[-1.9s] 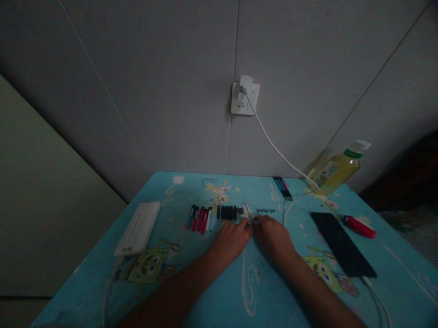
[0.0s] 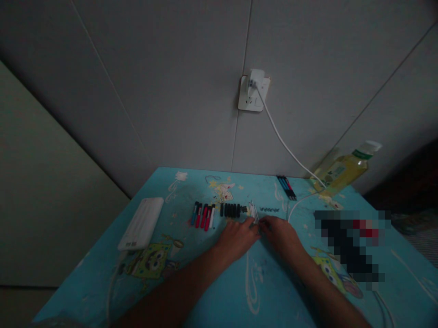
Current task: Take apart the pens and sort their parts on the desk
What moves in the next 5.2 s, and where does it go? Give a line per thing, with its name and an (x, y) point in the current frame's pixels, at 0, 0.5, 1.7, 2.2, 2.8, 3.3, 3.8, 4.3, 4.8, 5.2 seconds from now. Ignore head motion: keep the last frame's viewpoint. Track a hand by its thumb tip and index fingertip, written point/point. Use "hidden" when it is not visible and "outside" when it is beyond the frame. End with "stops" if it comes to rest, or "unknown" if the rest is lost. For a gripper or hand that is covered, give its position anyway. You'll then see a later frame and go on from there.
light blue pen barrel: hidden hidden hidden hidden hidden hidden (240, 219) (235, 219) (213, 206) (210, 210)
left hand: (259, 239)/(258, 228) (258, 234)/(257, 225) (255, 235)/(258, 231) (257, 234)/(258, 228) (247, 230)/(255, 220) (240, 237)/(249, 224) (233, 213)/(230, 209) (225, 208)/(225, 206) (205, 195)/(205, 192) (207, 194)/(207, 192)
right hand: (263, 224)/(261, 225) (263, 225)/(260, 226) (265, 223)/(262, 222) (263, 222)/(262, 226) (248, 227)/(245, 224) (244, 232)/(238, 226) (247, 223)/(246, 218) (241, 228)/(238, 225) (251, 220)/(246, 217) (250, 223)/(243, 219)

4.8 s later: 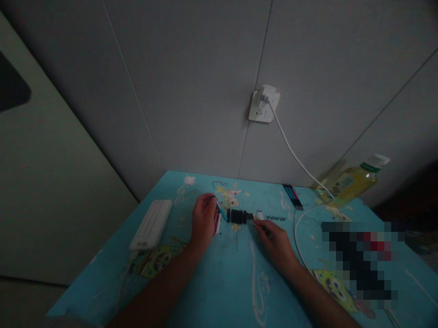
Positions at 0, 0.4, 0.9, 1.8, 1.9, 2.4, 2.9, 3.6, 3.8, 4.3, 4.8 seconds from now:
light blue pen barrel: (221, 211) (218, 215) (222, 226) hidden hidden hidden hidden hidden hidden hidden hidden
black pen grip section: hidden hidden hidden (255, 209) (249, 202) (241, 197) (257, 200) hidden hidden hidden hidden
left hand: (215, 199)/(214, 197) (216, 199)/(215, 197) (227, 212)/(228, 210) (227, 219)/(227, 205) (225, 219)/(227, 205) (225, 218)/(227, 206) (227, 220)/(228, 208) (222, 216)/(226, 207) (224, 217)/(227, 207) (243, 232)/(249, 222) (241, 231)/(248, 227)
right hand: (258, 227)/(253, 224) (257, 230)/(250, 226) (256, 231)/(247, 226) (246, 205)/(244, 204) (242, 200)/(240, 200) (237, 199)/(234, 194) (253, 198)/(249, 194) (291, 203)/(291, 204) (290, 203)/(291, 204) (297, 202)/(297, 202) (294, 203)/(295, 202)

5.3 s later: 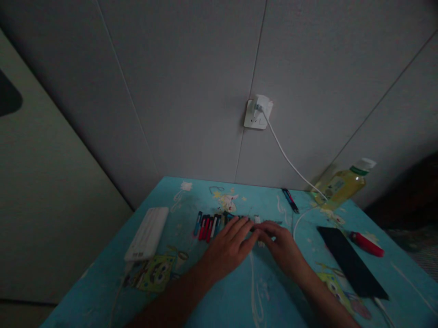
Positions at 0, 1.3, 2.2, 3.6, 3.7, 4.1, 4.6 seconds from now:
blue pen with black grip: (255, 229) (264, 245) (260, 244) (254, 244) (255, 243) stops
left hand: (247, 243)/(261, 234) (247, 246)/(251, 244) (243, 243)/(244, 243) stops
right hand: (259, 231)/(252, 229) (254, 236)/(252, 252) (251, 239)/(248, 245) (253, 235)/(253, 249) (254, 237)/(254, 249) (253, 240)/(246, 239) (253, 240)/(248, 239)

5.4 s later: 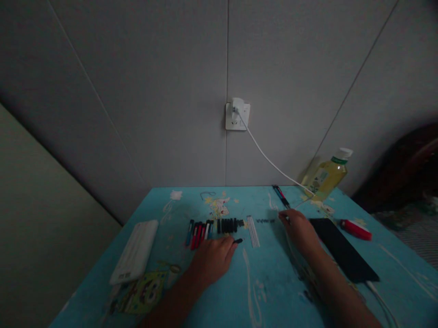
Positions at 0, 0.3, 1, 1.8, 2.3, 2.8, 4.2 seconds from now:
small metal pen tip: (287, 219) (279, 218) (275, 220) hidden hidden hidden hidden
right hand: (281, 217)/(280, 215) (282, 220)/(275, 214) (279, 221)/(272, 212) (274, 222)/(270, 213) (266, 222)/(264, 214) (258, 222)/(257, 218) (260, 221)/(259, 219)

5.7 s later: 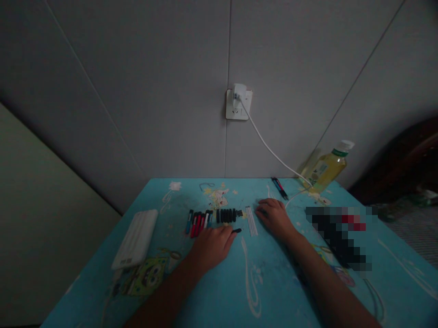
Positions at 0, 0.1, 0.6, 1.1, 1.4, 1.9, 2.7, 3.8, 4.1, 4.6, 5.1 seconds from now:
right hand: (258, 212)/(256, 210) (258, 213)/(257, 210) (259, 212)/(257, 210) (259, 212)/(258, 210) (259, 212)/(258, 210) (260, 212)/(258, 210) (260, 211)/(258, 205) (244, 236)/(241, 238) (244, 232)/(245, 238) (243, 234)/(245, 238) (245, 234)/(241, 235)

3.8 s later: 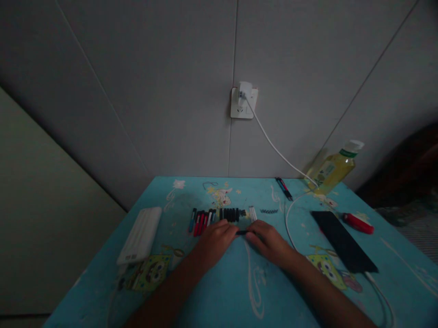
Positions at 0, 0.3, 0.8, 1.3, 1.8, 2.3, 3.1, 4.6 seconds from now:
black pen grip section: hidden hidden hidden (243, 233) (243, 234) (248, 232) (248, 230) (260, 224)
white ink refill: hidden hidden hidden hidden hidden hidden (241, 232) (242, 222)
left hand: (237, 236)/(236, 236) (239, 236)/(242, 233) (241, 238)/(240, 241) (239, 238)/(238, 236) (238, 239)/(237, 238) (238, 238)/(237, 237) (237, 235)/(238, 232) (226, 230)/(235, 222)
right hand: (247, 235)/(245, 238) (248, 232)/(249, 238) (246, 234)/(248, 238) (248, 233)/(245, 234) (248, 235)/(245, 236) (245, 237)/(243, 230) (247, 235)/(243, 231) (255, 222)/(252, 223)

